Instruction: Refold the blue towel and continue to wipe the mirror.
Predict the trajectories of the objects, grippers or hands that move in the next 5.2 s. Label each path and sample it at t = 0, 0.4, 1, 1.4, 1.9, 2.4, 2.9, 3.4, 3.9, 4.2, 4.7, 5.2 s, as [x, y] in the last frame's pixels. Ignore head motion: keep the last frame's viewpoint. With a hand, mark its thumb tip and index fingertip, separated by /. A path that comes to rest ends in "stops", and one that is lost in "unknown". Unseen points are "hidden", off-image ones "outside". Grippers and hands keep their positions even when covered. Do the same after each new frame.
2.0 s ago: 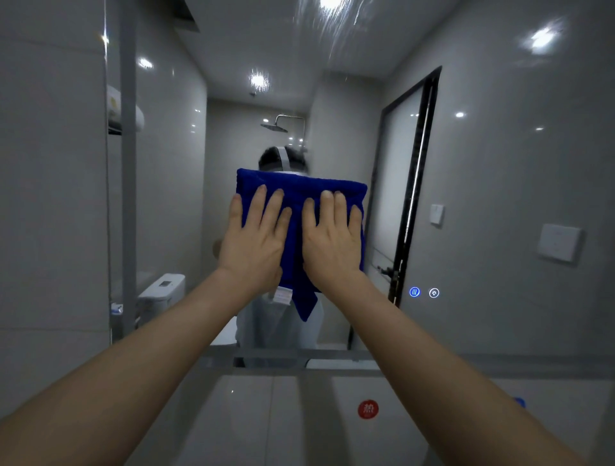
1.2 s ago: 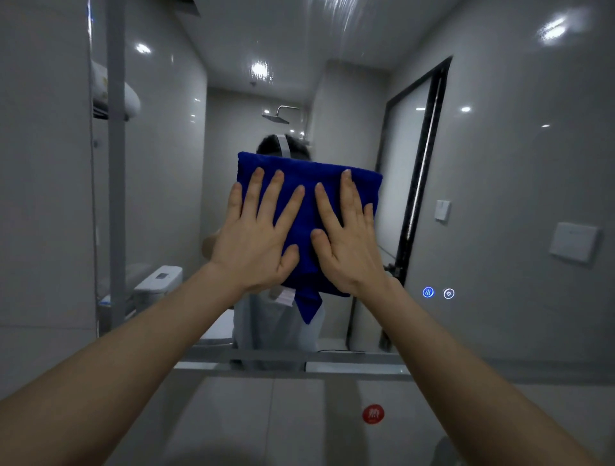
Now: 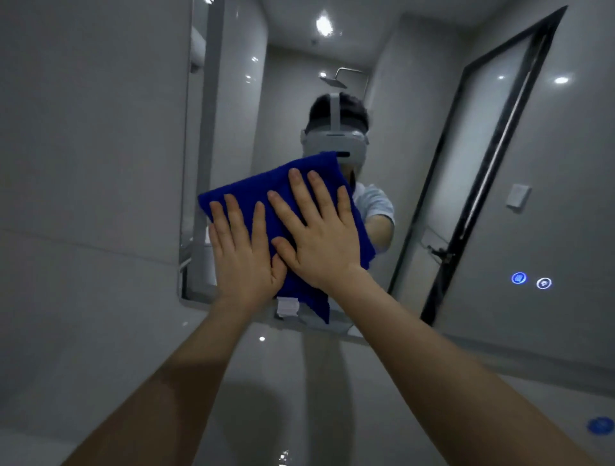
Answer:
blue towel: [286, 231] [242, 257] [329, 296] [423, 296] [568, 275] outside outside outside outside [571, 366] [449, 332] [383, 285]
left hand: [274, 238]/[253, 198] [226, 277]/[195, 249] [322, 320]/[287, 302] [416, 320]/[379, 300] [577, 289]/[546, 252] outside outside outside outside [593, 383]/[603, 354] [437, 342]/[448, 305] [367, 290]/[363, 250]
right hand: [276, 233]/[278, 188] [224, 265]/[212, 228] [321, 310]/[301, 276] [424, 308]/[402, 275] [582, 276]/[575, 235] outside outside outside outside [569, 374]/outside [436, 338]/[482, 315] [372, 276]/[399, 240]

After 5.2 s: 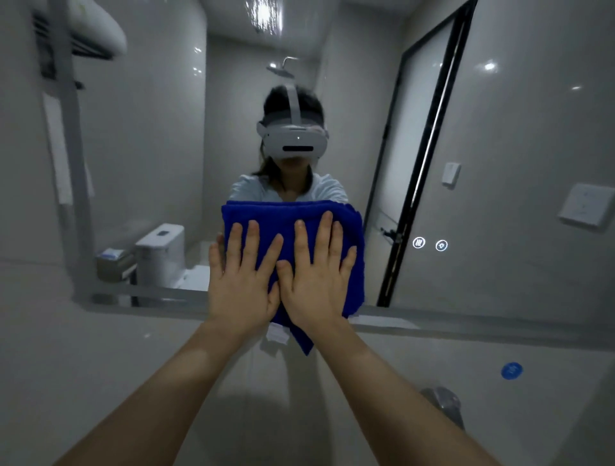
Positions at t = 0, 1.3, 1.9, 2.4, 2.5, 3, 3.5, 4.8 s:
blue towel: [291, 264] outside outside outside outside outside outside [254, 138]
left hand: [276, 272]/[271, 231] outside outside outside outside outside outside [259, 157]/[193, 109]
right hand: [281, 257]/[301, 217] outside outside outside outside outside outside [226, 126]/[204, 68]

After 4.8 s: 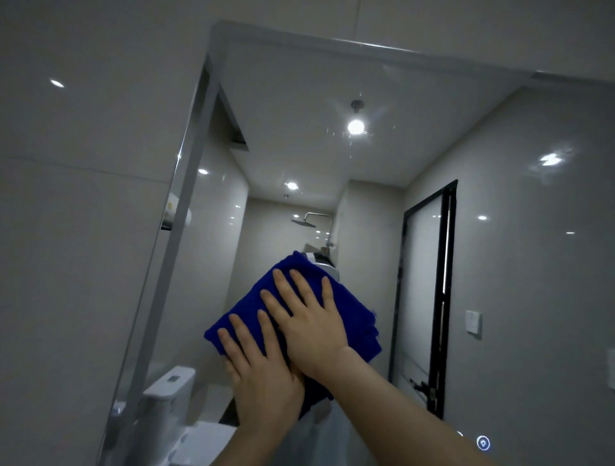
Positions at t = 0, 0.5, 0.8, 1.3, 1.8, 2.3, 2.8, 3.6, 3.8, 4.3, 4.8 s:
blue towel: [293, 331] [287, 211] [315, 145] [388, 113] [469, 138] [502, 173] [489, 236] [381, 239] [373, 270] [388, 349] [431, 340]
left hand: [295, 344]/[250, 313] [291, 215]/[255, 186] [314, 137]/[288, 106] [391, 97]/[385, 61] [482, 125]/[479, 88] [517, 165]/[516, 129] [498, 232]/[511, 195] [384, 240]/[369, 197] [375, 275]/[358, 233] [392, 362]/[364, 329] [437, 354]/[397, 328]
right hand: [271, 321]/[261, 280] [273, 194]/[259, 165] [305, 120]/[296, 94] [400, 79]/[400, 57] [491, 112]/[496, 89] [527, 152]/[536, 129] [511, 225]/[533, 206] [386, 218]/[396, 188] [378, 251]/[385, 217] [390, 341]/[384, 301] [428, 330]/[412, 293]

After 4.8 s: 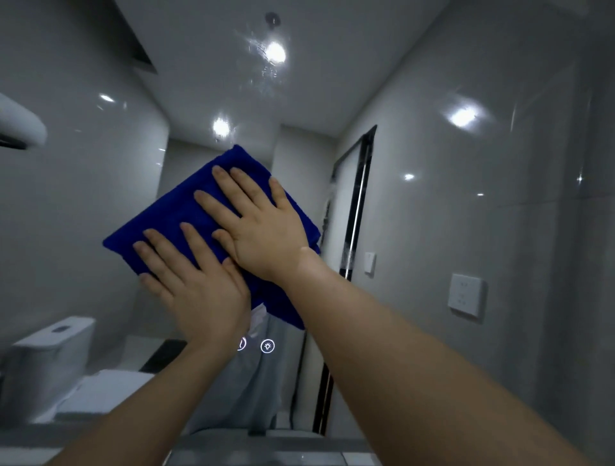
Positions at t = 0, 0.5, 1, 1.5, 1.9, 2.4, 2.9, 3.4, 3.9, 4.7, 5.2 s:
blue towel: [219, 240] [333, 211] [414, 182] [445, 137] [454, 112] [416, 71] [340, 66] [260, 149] [229, 243] [305, 380] [361, 415]
left hand: [221, 254]/[178, 226] [335, 219]/[296, 187] [427, 178]/[406, 139] [460, 125]/[456, 78] [465, 93]/[477, 51] [417, 39]/outside [331, 43]/outside [246, 135]/[243, 92] [216, 244]/[202, 198] [303, 395]/[268, 354] [362, 432]/[321, 396]
right hand: [214, 227]/[200, 184] [328, 192]/[320, 153] [423, 158]/[423, 122] [465, 110]/[475, 80] [474, 86]/[494, 67] [435, 35]/[458, 18] [348, 39]/[369, 9] [265, 134]/[287, 98] [232, 228]/[246, 184] [308, 373]/[305, 326] [365, 411]/[359, 366]

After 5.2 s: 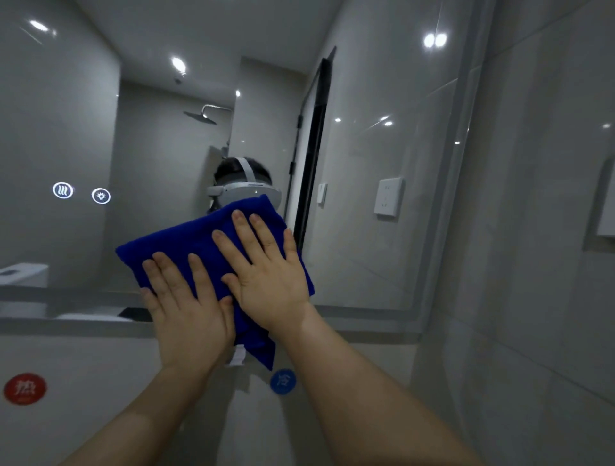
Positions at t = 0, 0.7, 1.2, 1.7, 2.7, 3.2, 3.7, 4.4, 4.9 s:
blue towel: [221, 274] [343, 305] [361, 279] [376, 203] [417, 18] outside outside outside [229, 109]
left hand: [219, 288]/[180, 258] [340, 320]/[325, 276] [358, 279]/[365, 244] [382, 191]/[408, 163] outside outside outside outside [208, 100]/[202, 56]
right hand: [224, 269]/[216, 224] [350, 298]/[360, 261] [372, 270]/[406, 248] [391, 194]/[425, 191] outside outside outside outside [229, 93]/[251, 47]

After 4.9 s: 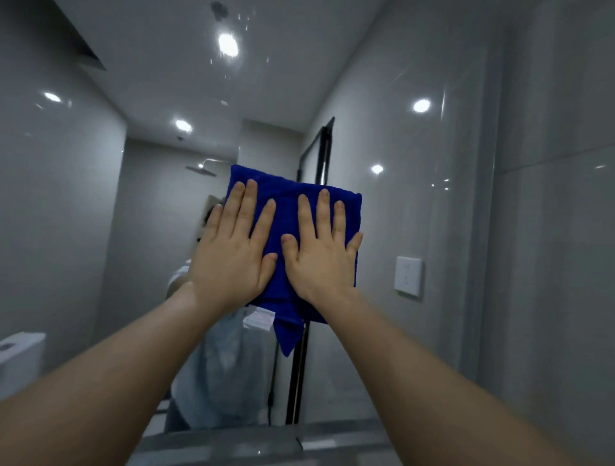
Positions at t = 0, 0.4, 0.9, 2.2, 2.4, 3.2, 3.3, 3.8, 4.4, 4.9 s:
blue towel: [288, 245] [269, 324] [261, 385] [239, 265] [241, 207] [211, 62] [190, 57] [78, 120] [28, 290] [93, 393]
left hand: [274, 245]/[263, 200] [257, 331]/[245, 280] [248, 392]/[231, 345] [223, 256]/[247, 206] [227, 188]/[247, 136] [181, 36]/outside [157, 34]/outside [21, 108]/[17, 49] outside [64, 421]/[54, 357]
right hand: [287, 230]/[306, 190] [269, 316]/[288, 270] [259, 382]/[280, 335] [236, 252]/[279, 223] [238, 189]/[280, 164] [202, 28]/outside [178, 20]/outside [62, 93]/[86, 49] [14, 281]/[37, 224] [96, 397]/[122, 330]

